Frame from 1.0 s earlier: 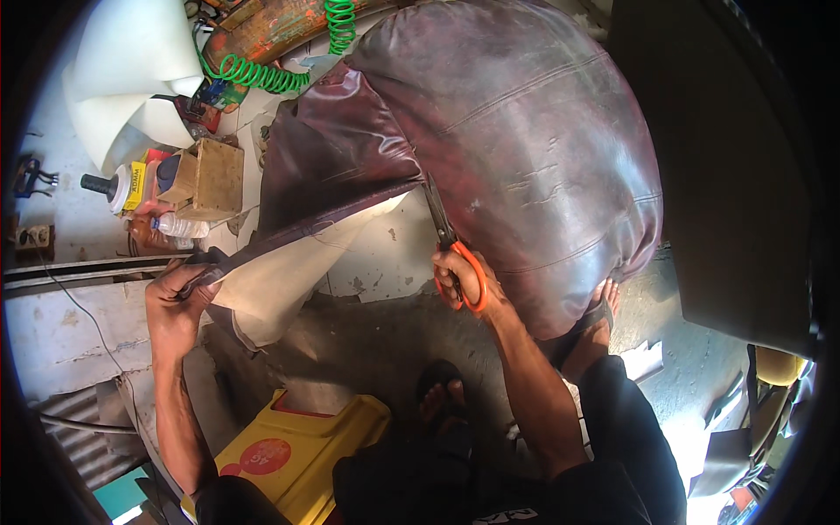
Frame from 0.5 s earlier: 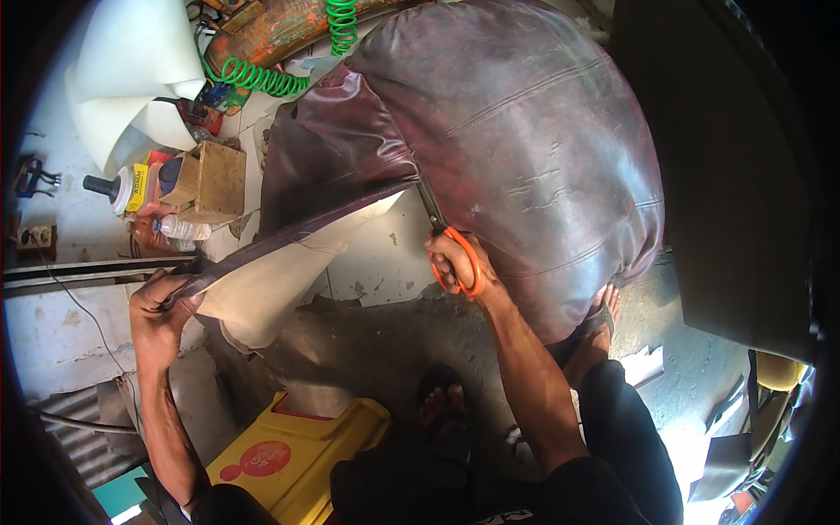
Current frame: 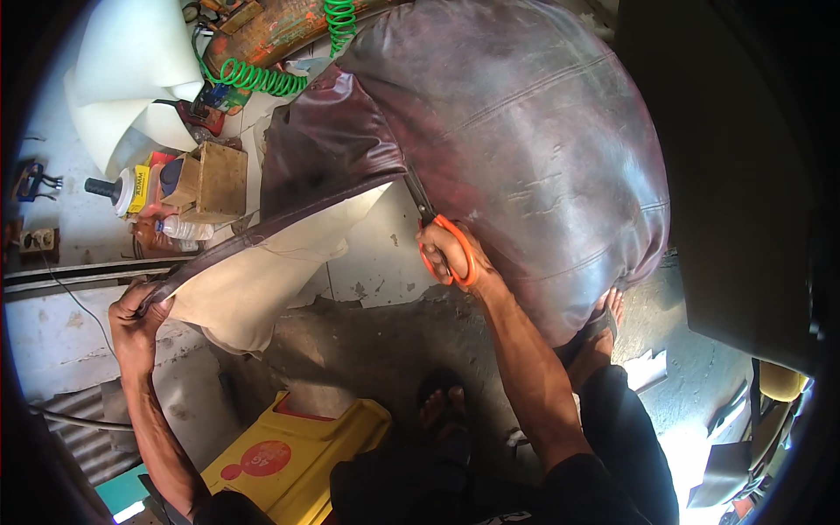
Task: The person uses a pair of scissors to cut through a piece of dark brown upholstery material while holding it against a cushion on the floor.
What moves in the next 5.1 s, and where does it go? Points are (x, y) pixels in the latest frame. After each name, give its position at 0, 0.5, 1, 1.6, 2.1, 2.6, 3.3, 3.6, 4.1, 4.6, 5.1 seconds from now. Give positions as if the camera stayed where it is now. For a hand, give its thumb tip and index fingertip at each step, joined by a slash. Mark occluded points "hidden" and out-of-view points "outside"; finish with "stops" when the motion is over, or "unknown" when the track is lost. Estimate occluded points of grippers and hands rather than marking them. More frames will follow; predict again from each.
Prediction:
orange-handled scissors: (430, 218) (417, 199) (404, 199) (427, 235) (479, 249) (408, 231) (414, 213) (415, 220) (415, 225) (402, 215) (389, 195)
dark brown upholstery piece with cream backing: (297, 217) (286, 211) (267, 207) (280, 222) (297, 229) (271, 226) (268, 225) (261, 235) (259, 239) (243, 243) (242, 246)
left hand: (173, 299)/(169, 289) (155, 299)/(154, 288) (135, 297)/(135, 289) (176, 258)/(160, 229) (407, 197)/(377, 173) (350, 211)/(350, 192) (342, 216)/(338, 206) (309, 200)/(308, 194) (307, 209)/(304, 200) (276, 214)/(275, 206) (266, 221)/(262, 212)
right hand: (423, 235)/(439, 250) (408, 221)/(420, 232) (396, 219)/(406, 228) (415, 252)/(428, 269) (461, 269)/(471, 279) (396, 232)/(428, 266) (402, 217)/(428, 243) (400, 230)/(427, 255) (401, 233)/(428, 258) (387, 227)/(411, 244) (376, 206)/(405, 224)

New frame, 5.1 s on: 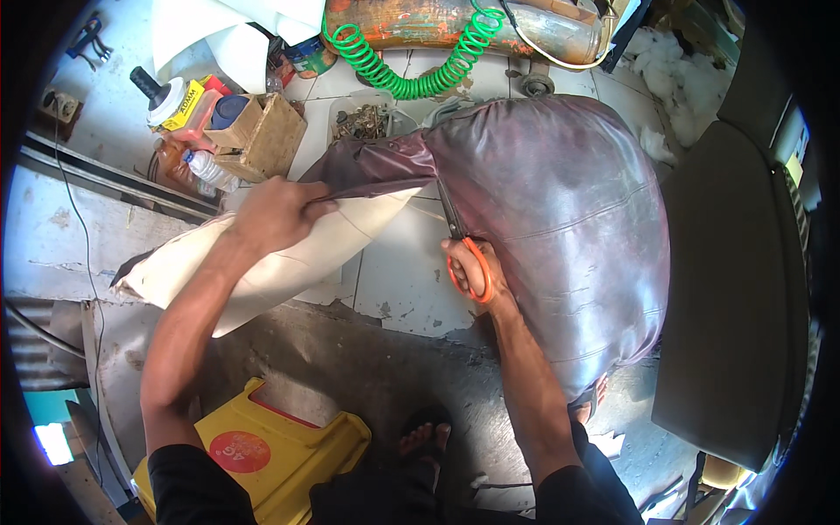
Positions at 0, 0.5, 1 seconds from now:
orange-handled scissors: (459, 236) (452, 225) (443, 214)
dark brown upholstery piece with cream backing: (299, 226) (292, 225) (273, 224)
left hand: (338, 212)/(332, 200) (315, 211)/(306, 203) (274, 208)/(265, 206)
right hand: (445, 242)/(462, 267) (436, 234)/(452, 256) (426, 223)/(441, 245)

